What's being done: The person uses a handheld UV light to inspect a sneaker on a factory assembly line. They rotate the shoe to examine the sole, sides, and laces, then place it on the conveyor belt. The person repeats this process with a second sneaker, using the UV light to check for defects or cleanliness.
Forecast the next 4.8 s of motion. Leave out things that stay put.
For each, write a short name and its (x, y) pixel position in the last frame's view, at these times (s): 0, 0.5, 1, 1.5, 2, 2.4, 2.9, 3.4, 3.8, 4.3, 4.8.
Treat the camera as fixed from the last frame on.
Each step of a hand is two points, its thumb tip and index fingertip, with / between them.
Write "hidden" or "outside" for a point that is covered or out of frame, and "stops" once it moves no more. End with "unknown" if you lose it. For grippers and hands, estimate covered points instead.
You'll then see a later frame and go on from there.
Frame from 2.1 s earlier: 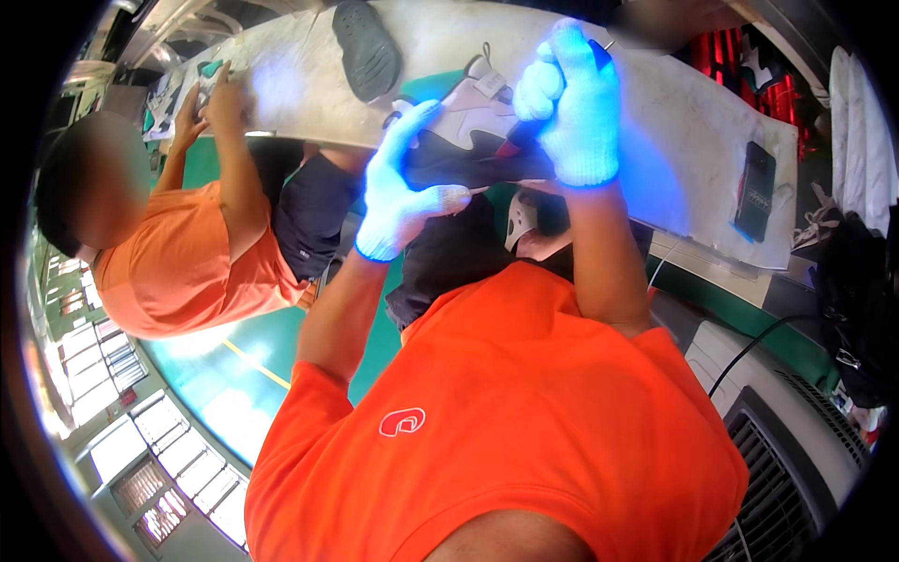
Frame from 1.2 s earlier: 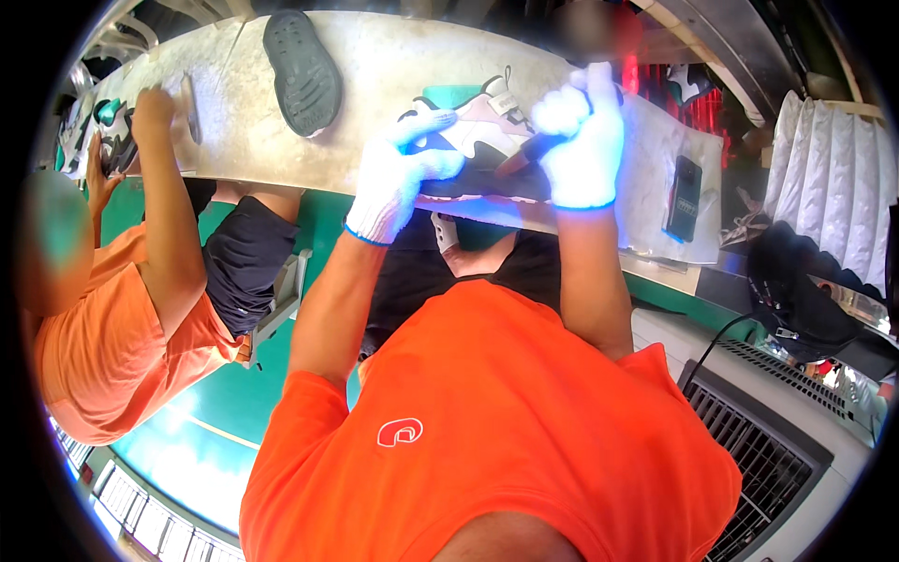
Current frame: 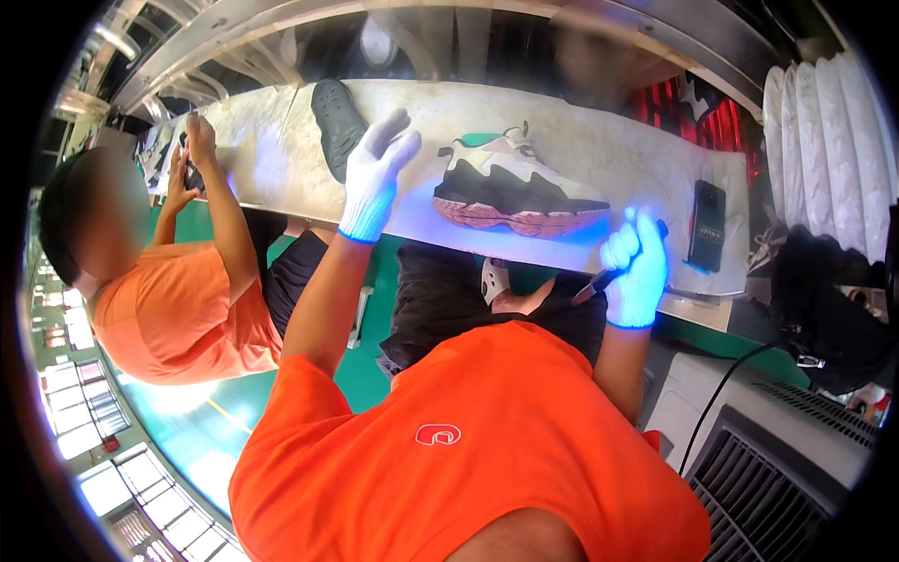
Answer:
white sneaker with black and pink sole: (517, 187) (508, 197) (502, 207) (506, 211) (527, 188) (605, 209) (484, 186) (504, 182) (506, 187) (502, 186) (509, 192)
black-handled scraper tool: (612, 273) (475, 137) (461, 143) (465, 150) (570, 139) (644, 255) (553, 133) (590, 150) (565, 169) (548, 187) (549, 180)
left hand: (421, 143)/(409, 116) (487, 230)/(462, 152) (488, 231)/(468, 170) (485, 230)/(462, 182) (498, 219)/(486, 154) (588, 236)/(599, 181) (413, 231)/(419, 162) (487, 228)/(504, 126) (490, 236)/(508, 131) (495, 230)/(519, 135) (517, 228)/(530, 141)
right hand: (647, 205)/(632, 214) (457, 63)/(459, 82) (436, 80)/(444, 97) (426, 99)/(435, 108) (560, 41)/(561, 55) (662, 191)/(659, 197) (522, 147)/(539, 158) (570, 119)/(570, 134) (618, 103)/(586, 122) (620, 125)/(570, 140) (616, 119)/(565, 135)

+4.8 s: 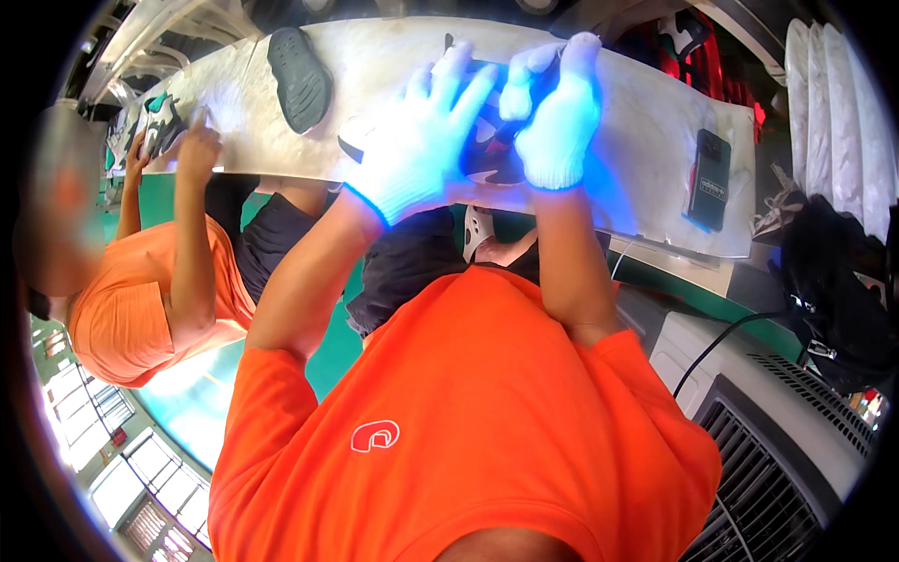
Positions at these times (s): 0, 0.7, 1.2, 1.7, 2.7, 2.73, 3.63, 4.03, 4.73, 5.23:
white sneaker with black and pink sole: (478, 129) (483, 136) (481, 148) (475, 142) (473, 142) (475, 140) (444, 133) (454, 135) (354, 133) (334, 154)
black-handled scraper tool: (523, 112) (593, 88) (599, 106) (603, 130) (602, 149) (604, 146) (611, 163) stops
left hand: (489, 169)/(498, 69) (470, 183)/(510, 100) (471, 188)/(504, 99) (470, 182)/(476, 72) (475, 183)/(472, 78) (477, 183)/(473, 78) (373, 125)/(339, 69) (432, 168)/(396, 104) (388, 215)/(305, 131) (371, 225)/(290, 148)
right hand: (603, 44)/(541, 61) (572, 88)/(590, 85) (567, 122)/(621, 95) (595, 95)/(590, 99) (581, 120)/(607, 109) (581, 124)/(614, 108) (481, 169)/(489, 123) (483, 169)/(493, 128) (399, 249)/(423, 125) (354, 207)/(376, 76)

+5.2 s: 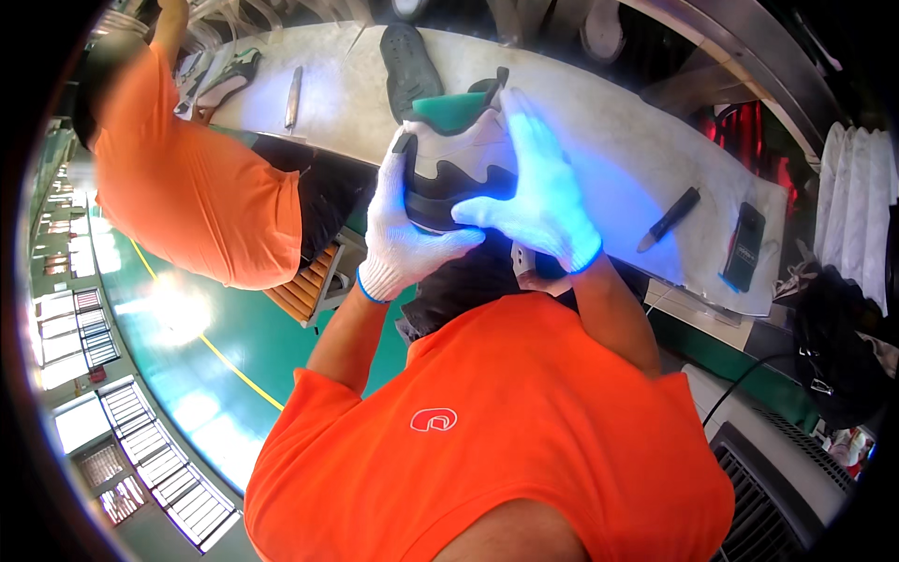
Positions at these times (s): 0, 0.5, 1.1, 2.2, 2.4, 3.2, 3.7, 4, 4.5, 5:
white sneaker with black and pink sole: (457, 155) (474, 154) (614, 191) (571, 143) (572, 142) (569, 175) hidden hidden hidden hidden
black sole with pink tread: hidden hidden hidden hidden hidden hidden hidden hidden outside (510, 28)
left hand: (476, 229)/(410, 137) (481, 218)/(439, 128) (552, 227)/(591, 143) (535, 172)/(530, 102) (538, 174)/(531, 103) (531, 205)/(530, 131) (439, 44)/(419, 2) outside outside (525, 145)/(540, 129)
right hand: (463, 209)/(511, 98) (482, 206)/(528, 104) (649, 211)/(625, 163) (605, 200)/(633, 185) (604, 191)/(624, 182) (600, 196)/(591, 161) unknown

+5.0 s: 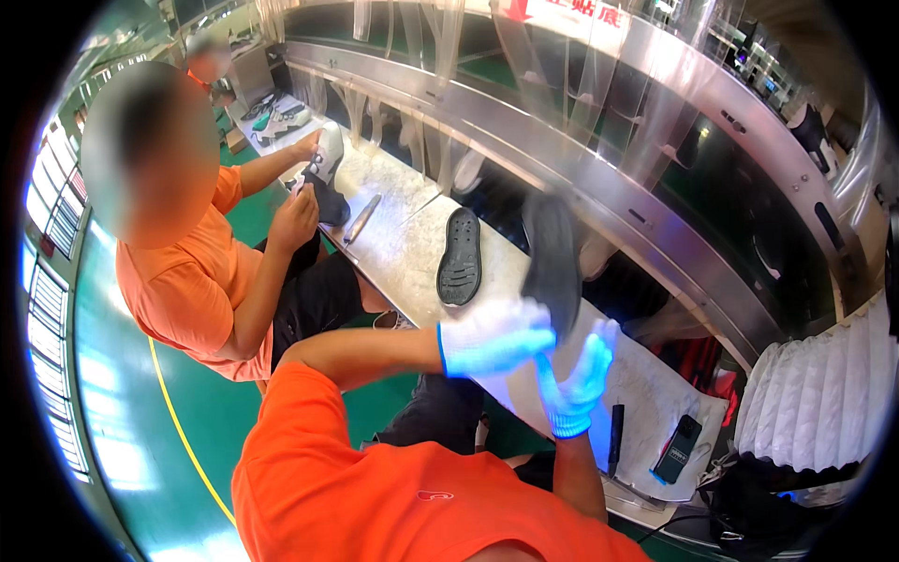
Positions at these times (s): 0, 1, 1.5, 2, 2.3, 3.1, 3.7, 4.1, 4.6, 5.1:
black sole with pink tread: (552, 264) (581, 374) (575, 365) (570, 340) (566, 324) (585, 351) (581, 350) (557, 391) (558, 390) (569, 454)
white sneaker upper on green last: hidden hidden hidden hidden (391, 186) (487, 327) (512, 384) (514, 377) (498, 372) (565, 384)
left hand: (529, 352)/(543, 343) (392, 117)/(384, 113) (383, 127)/(375, 125) (417, 144)/(408, 143) (374, 178)/(382, 179) (444, 302)/(456, 318) (510, 347)/(543, 361) (464, 405)/(488, 378) (468, 416)/(485, 414) (550, 414)/(566, 381)
right hand: (543, 353)/(582, 328) (543, 443)/(556, 399) (544, 411)/(558, 392) (548, 398)/(558, 365) (549, 378)/(559, 347) (568, 397)/(584, 374) (570, 401)/(583, 377) (529, 449)/(562, 429) (539, 441)/(559, 426) (578, 463)/(603, 436)

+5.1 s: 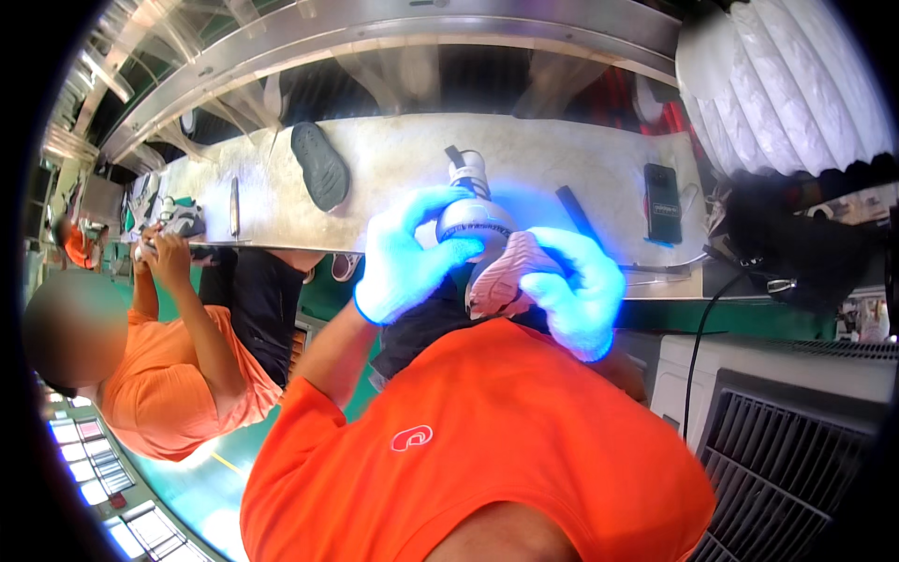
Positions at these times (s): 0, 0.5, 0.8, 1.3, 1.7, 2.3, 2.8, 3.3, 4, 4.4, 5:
black sole with pink tread: (506, 274) (499, 290) (485, 301) (480, 289) (479, 280) (483, 278) (477, 282) (472, 298) (460, 276) (452, 266) (453, 271)
white sneaker upper on green last: (471, 204) (478, 214) (476, 232) (476, 228) (473, 225) (475, 223) (474, 223) (472, 225) (474, 214) (464, 209) (454, 217)
left hand: (469, 242)/(459, 200) (475, 268)/(474, 250) (465, 314)/(458, 296) (480, 305)/(452, 292) (476, 294)/(447, 288) (483, 290)/(455, 287) (469, 291)/(447, 250) (453, 282)/(457, 259) (460, 291)/(453, 239) (440, 273)/(434, 231) (436, 260)/(426, 224)
right hand: (523, 278)/(532, 231) (515, 282)/(523, 248) (491, 308)/(506, 282) (479, 300)/(500, 281) (477, 290)/(495, 274) (482, 284)/(501, 275) (474, 287)/(519, 234) (456, 296)/(493, 244) (450, 285)/(489, 235) (429, 277)/(474, 227) (434, 293)/(477, 254)

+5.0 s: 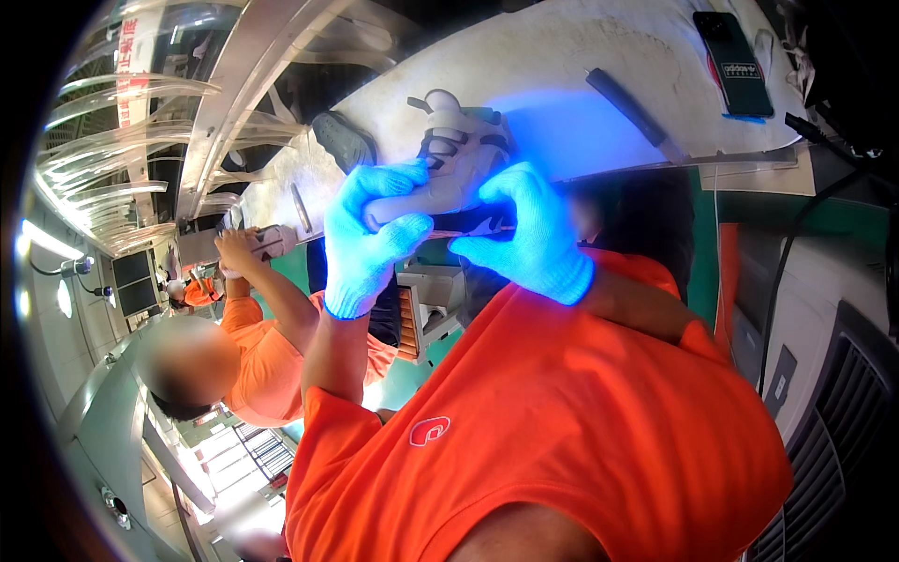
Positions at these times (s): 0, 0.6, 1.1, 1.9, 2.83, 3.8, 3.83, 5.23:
black sole with pink tread: (461, 223) (450, 216) (442, 206) (431, 200) (440, 192) (439, 183) stops
white sneaker upper on green last: (447, 162) (443, 154) (437, 151) (432, 149) (433, 144) (427, 139) (427, 139) (434, 137)
left hand: (425, 223)/(409, 186) (414, 219)/(397, 186) (420, 208)/(392, 171) (406, 209)/(384, 176) (417, 202)/(388, 156) (406, 198)/(379, 152) (407, 197)/(379, 152) (428, 197)/(390, 149)
right hand: (458, 248)/(487, 194) (447, 231)/(468, 192) (452, 224)/(471, 176) (449, 214)/(462, 159) (465, 220)/(483, 185) (458, 204)/(470, 121) (458, 204)/(469, 121) (461, 204)/(480, 173)

